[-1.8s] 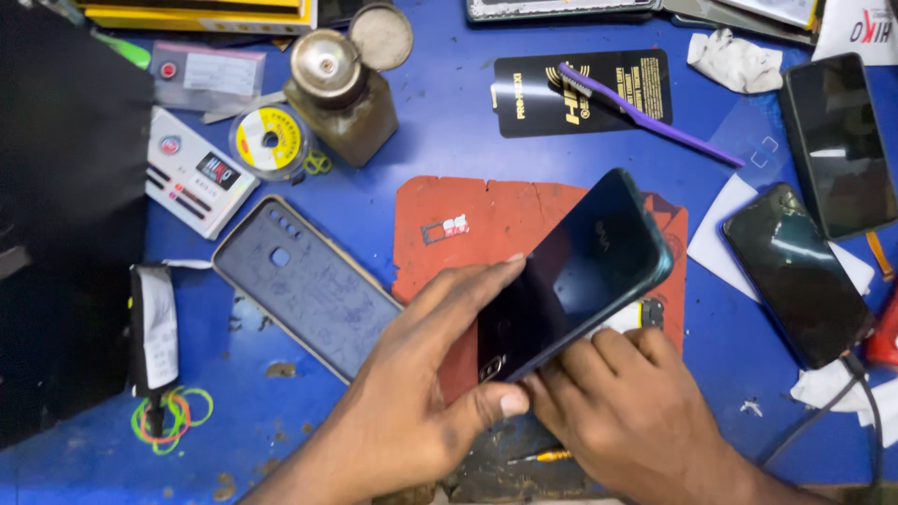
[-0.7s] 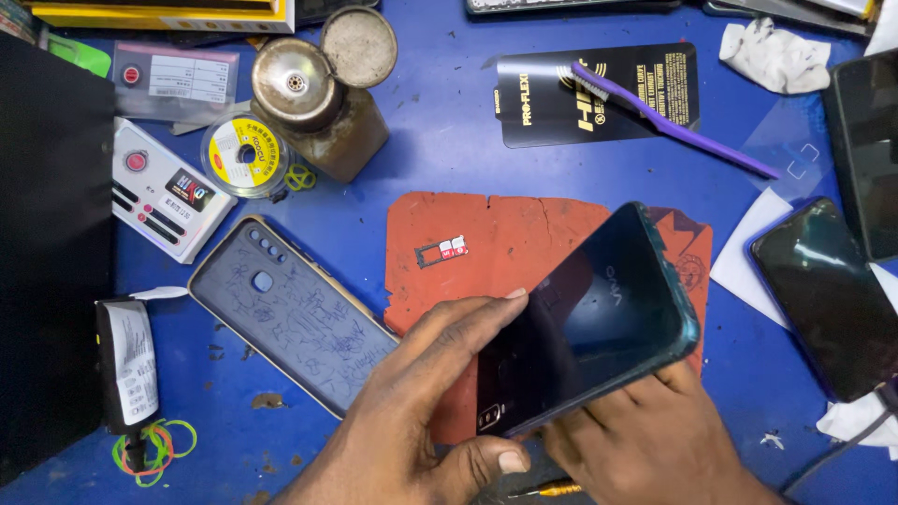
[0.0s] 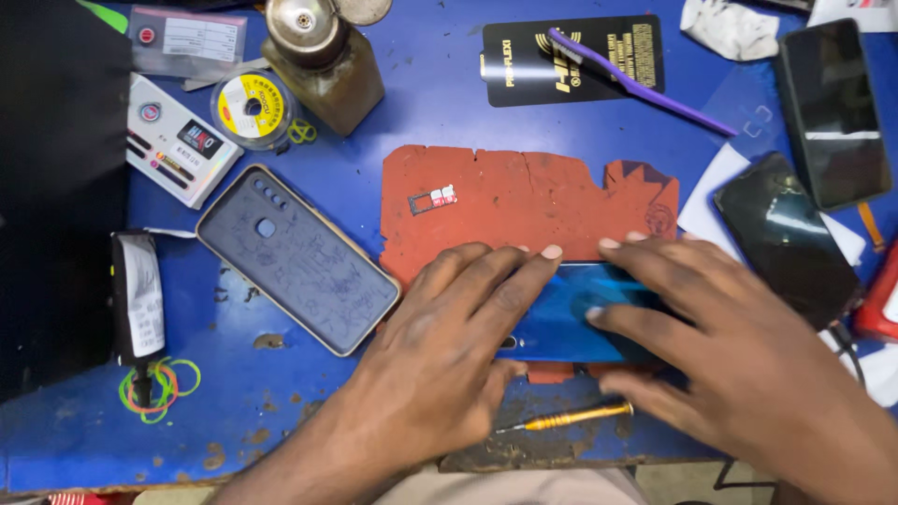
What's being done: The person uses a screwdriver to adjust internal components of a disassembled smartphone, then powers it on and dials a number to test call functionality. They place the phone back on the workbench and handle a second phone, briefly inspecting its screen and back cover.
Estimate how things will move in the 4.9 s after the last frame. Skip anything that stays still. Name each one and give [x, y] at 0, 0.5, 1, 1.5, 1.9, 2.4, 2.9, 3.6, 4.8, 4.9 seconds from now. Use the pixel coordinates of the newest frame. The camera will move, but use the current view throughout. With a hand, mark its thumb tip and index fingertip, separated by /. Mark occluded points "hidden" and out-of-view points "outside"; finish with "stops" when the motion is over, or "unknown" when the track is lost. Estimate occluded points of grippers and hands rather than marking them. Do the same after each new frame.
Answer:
blue Vivo smartphone: [582, 311] [564, 284] [558, 283] [556, 278] [539, 258] [539, 249] [541, 238] [541, 242] [522, 247] [522, 247]
left hand: [509, 371]/[545, 249] [508, 344]/[543, 223] [502, 338]/[533, 219] [462, 279]/[442, 197] [569, 331]/[470, 177] [563, 307]/[480, 162] [565, 293]/[471, 157] [564, 296]/[485, 159] [544, 269]/[442, 165] [539, 269]/[442, 164]
right hand: [625, 382]/[616, 315] [591, 350]/[580, 288] [593, 348]/[580, 293] [591, 339]/[591, 256] [594, 334]/[581, 254] [589, 324]/[574, 247] [591, 308]/[583, 238] [589, 316]/[577, 240] [604, 295]/[620, 226] [610, 297]/[619, 221]

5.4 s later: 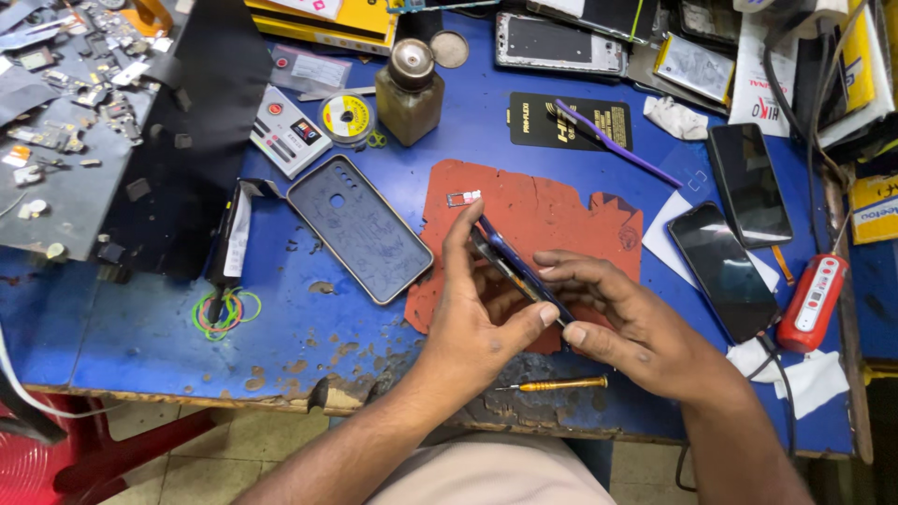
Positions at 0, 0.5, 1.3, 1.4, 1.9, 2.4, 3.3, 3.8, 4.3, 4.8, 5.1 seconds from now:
blue Vivo smartphone: [522, 271] [524, 270] [545, 279] [552, 289] [550, 301] [553, 308] [587, 311] [555, 326] [513, 314] [475, 311] [493, 340]
left hand: [548, 314]/[476, 202] [548, 319]/[475, 195] [527, 274]/[495, 199] [509, 269]/[514, 236] [512, 279]/[520, 259] [490, 284]/[499, 261] [537, 315]/[576, 281] [506, 342]/[562, 309] [499, 317]/[512, 296] [432, 312]/[436, 290] [427, 359]/[450, 322]
right hand: [570, 331]/[548, 276] [562, 348]/[536, 281] [576, 318]/[578, 277] [588, 315]/[573, 276] [583, 322]/[575, 289] [584, 339]/[597, 297] [618, 311]/[631, 290] [595, 327]/[603, 304] [564, 306]/[569, 302] [553, 308]/[549, 298] [585, 328]/[579, 313]

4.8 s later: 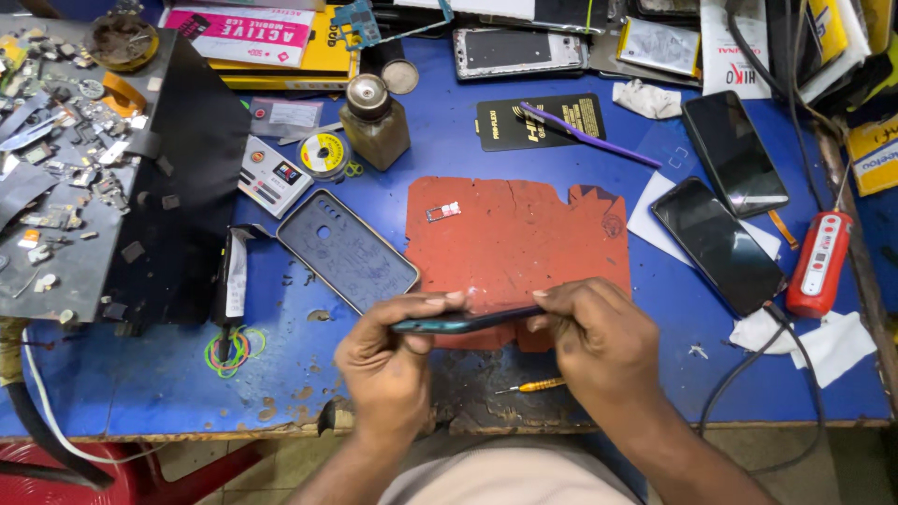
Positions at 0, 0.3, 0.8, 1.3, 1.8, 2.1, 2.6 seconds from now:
blue Vivo smartphone: [470, 321] [487, 349] [482, 326] [391, 332] [469, 319] [502, 316] [496, 316]
SIM card tray: [442, 212] [442, 212] [442, 212] [477, 206] [513, 199] [550, 275] [521, 296]
left hand: [425, 329]/[428, 306] [429, 374]/[444, 336] [489, 349]/[508, 331] [400, 355]/[402, 320] [440, 354]/[434, 350] [473, 348]/[466, 339] [469, 346]/[460, 336]
right hand: [550, 307]/[543, 298] [576, 325]/[563, 311] [546, 207]/[540, 186] [457, 208]/[446, 197] [516, 220]/[521, 198] [559, 293]/[566, 249] [535, 304]/[535, 288]

